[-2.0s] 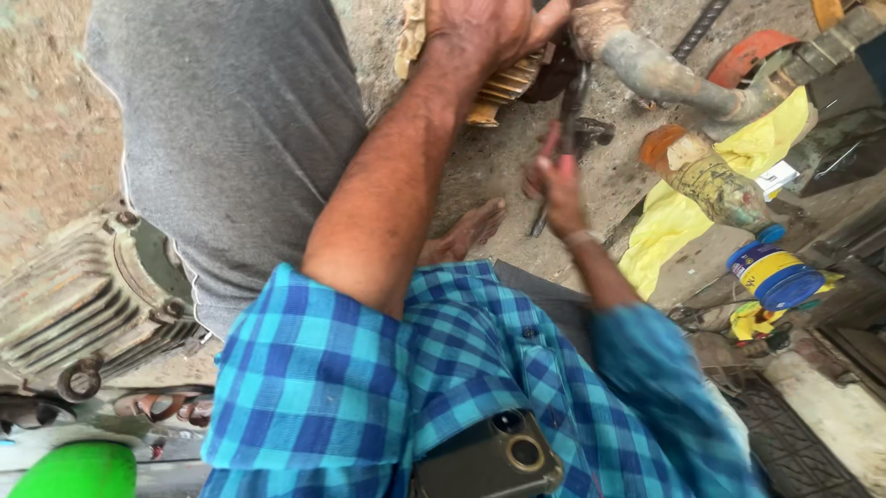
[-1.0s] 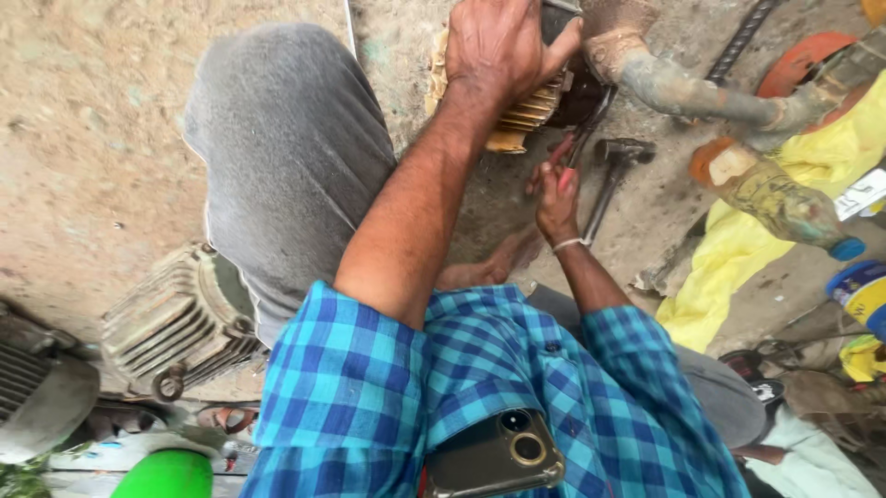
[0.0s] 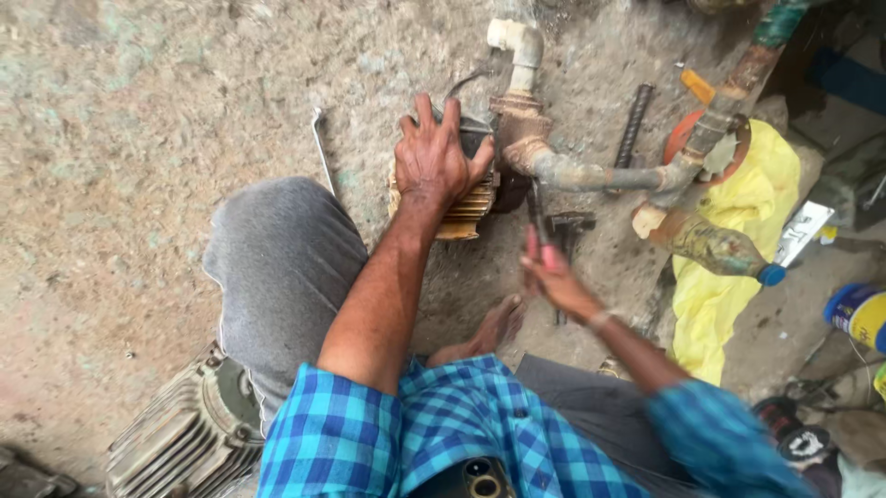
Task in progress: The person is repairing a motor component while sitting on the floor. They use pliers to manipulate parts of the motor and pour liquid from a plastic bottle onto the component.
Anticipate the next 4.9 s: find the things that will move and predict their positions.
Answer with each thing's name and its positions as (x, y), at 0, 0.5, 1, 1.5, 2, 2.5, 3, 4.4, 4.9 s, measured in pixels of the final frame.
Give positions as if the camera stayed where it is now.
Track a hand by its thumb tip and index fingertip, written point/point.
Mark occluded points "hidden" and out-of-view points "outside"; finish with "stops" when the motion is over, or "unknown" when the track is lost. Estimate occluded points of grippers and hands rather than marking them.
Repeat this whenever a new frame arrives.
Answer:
red-handled pliers: (540, 238) (525, 229) (527, 234) (517, 257) (517, 244) (529, 236) (537, 223) (494, 210) (458, 227)
left hand: (490, 139)/(450, 105) (488, 145)/(446, 108) (482, 142)/(442, 105) (478, 139)/(438, 106) (474, 136)/(437, 105) (472, 137)/(441, 91) (486, 124)/(447, 115) (404, 140)/(348, 98) (383, 162)/(344, 136)
right hand: (525, 254)/(528, 252) (512, 246)/(524, 228) (519, 251)/(514, 252) (509, 263)/(505, 268) (510, 259)/(508, 260) (519, 259)/(512, 254) (526, 248)/(522, 238) (484, 237)/(479, 205) (448, 241)/(453, 220)

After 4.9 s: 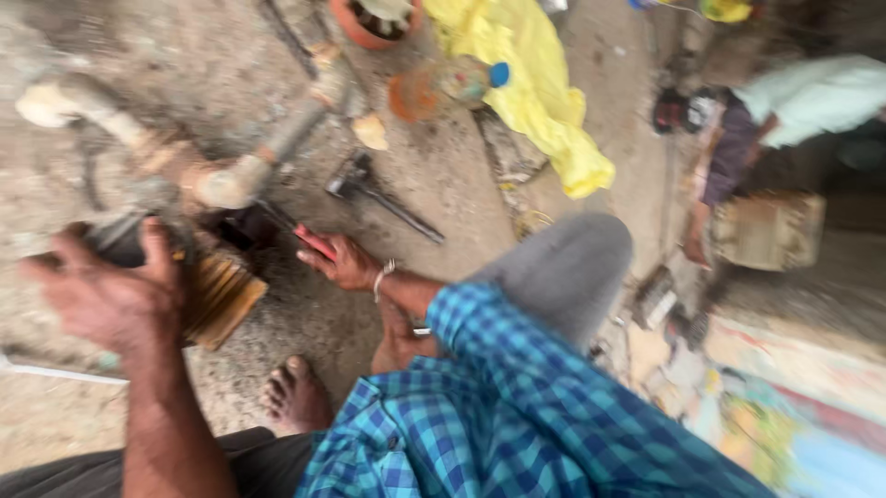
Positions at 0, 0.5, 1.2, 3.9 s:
red-handled pliers: (302, 232) (306, 210) (351, 233) (373, 224)
left hand: (148, 238)/(81, 244) (159, 228)/(81, 231) (203, 195)/(110, 185) unknown
right hand: (297, 254)/(295, 228) (314, 244)/(313, 216) (343, 264)/(340, 230) (369, 262)/(382, 208)

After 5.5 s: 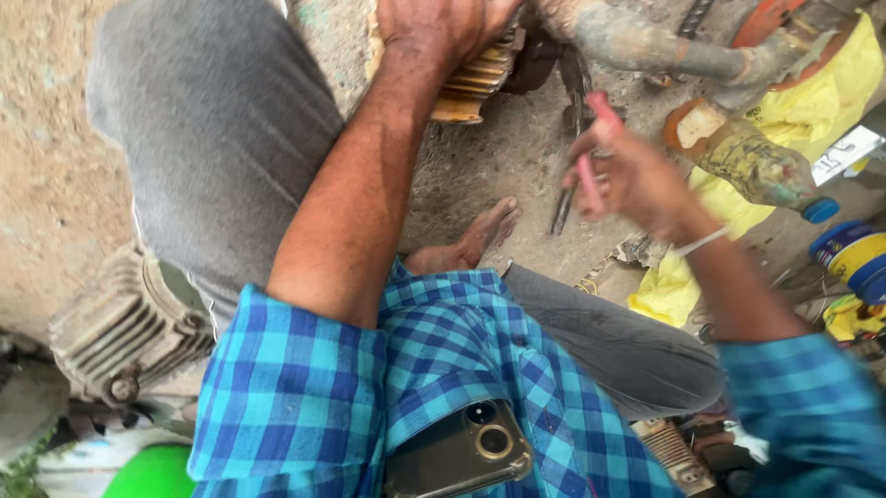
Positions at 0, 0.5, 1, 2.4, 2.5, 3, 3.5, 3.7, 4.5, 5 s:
red-handled pliers: (588, 118) (529, 125) (548, 128) (552, 141) (556, 140) (495, 138) (530, 132) (502, 140) (514, 140) (534, 153)
right hand: (582, 133)/(588, 111) (498, 141)/(526, 114) (534, 153)/(526, 144) (550, 161)/(537, 163) (553, 156)/(543, 153) (485, 155)/(486, 125) (525, 167)/(528, 130) (484, 167)/(502, 125) (497, 173)/(514, 134) (528, 180)/(536, 139)

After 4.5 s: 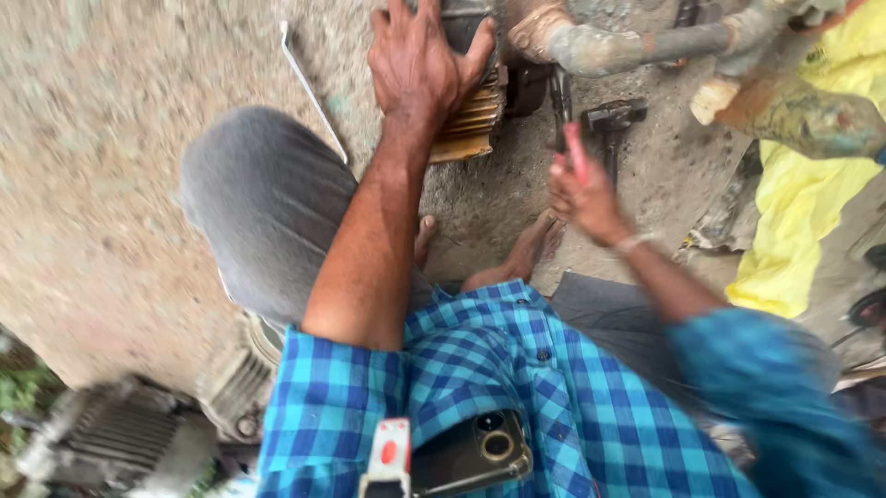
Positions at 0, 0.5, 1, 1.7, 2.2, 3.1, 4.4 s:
red-handled pliers: (569, 131) (584, 141) (563, 145) (606, 193) (641, 168) (627, 141) (600, 119)
left hand: (486, 27)/outside (501, 30)/(456, 18) (513, 31)/(471, 5) (535, 103)/(490, 56) (541, 90)/(500, 43) (531, 68)/(494, 21) (541, 2)/(497, 7)
right hand: (552, 167)/(571, 126) (577, 168)/(589, 127) (532, 156)/(571, 123) (582, 220)/(601, 186) (650, 169)/(650, 152) (595, 174)/(611, 152) (565, 151)/(605, 110)

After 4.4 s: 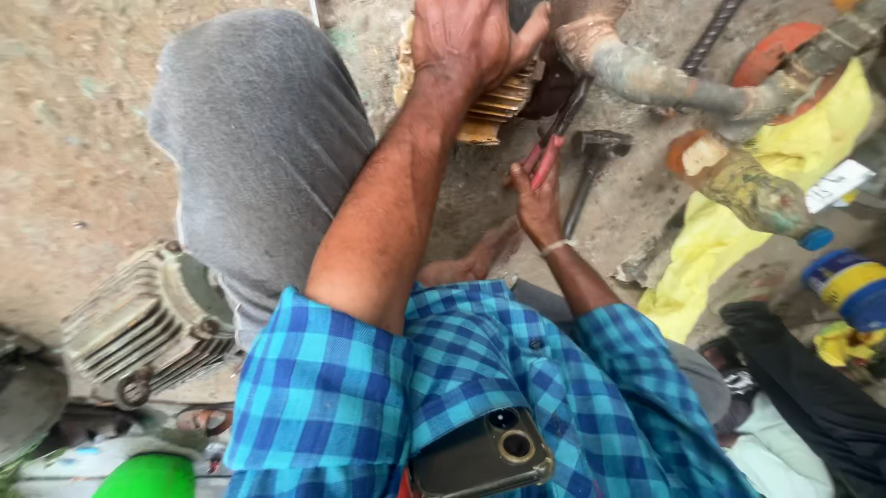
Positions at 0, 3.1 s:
red-handled pliers: (551, 141) (560, 125)
left hand: (548, 11)/(498, 2) outside/(484, 7)

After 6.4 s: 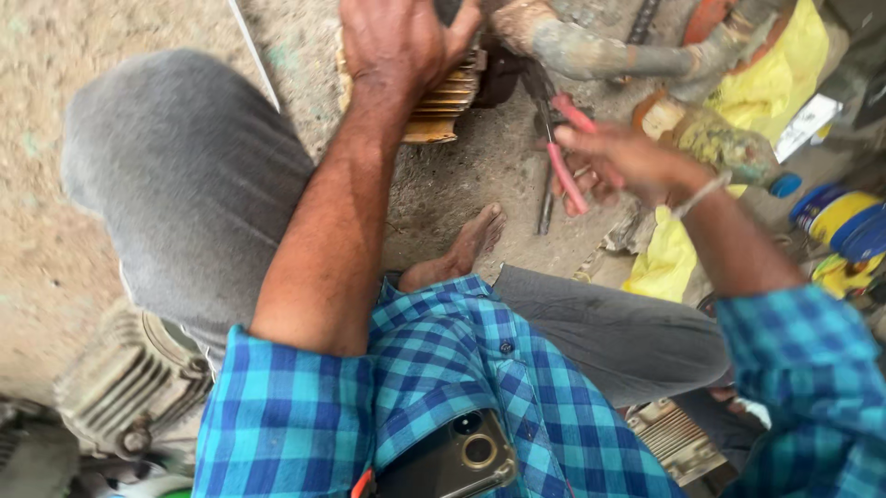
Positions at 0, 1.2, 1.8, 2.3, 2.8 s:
red-handled pliers: (561, 127) (504, 120) (530, 132) (531, 133) (552, 124)
left hand: outside/(418, 12) outside outside outside (455, 2)/outside
right hand: (556, 141)/(554, 128) (474, 139)/(500, 112) (520, 156)/(506, 160) (524, 169)/(529, 159) (546, 170)/(541, 165)

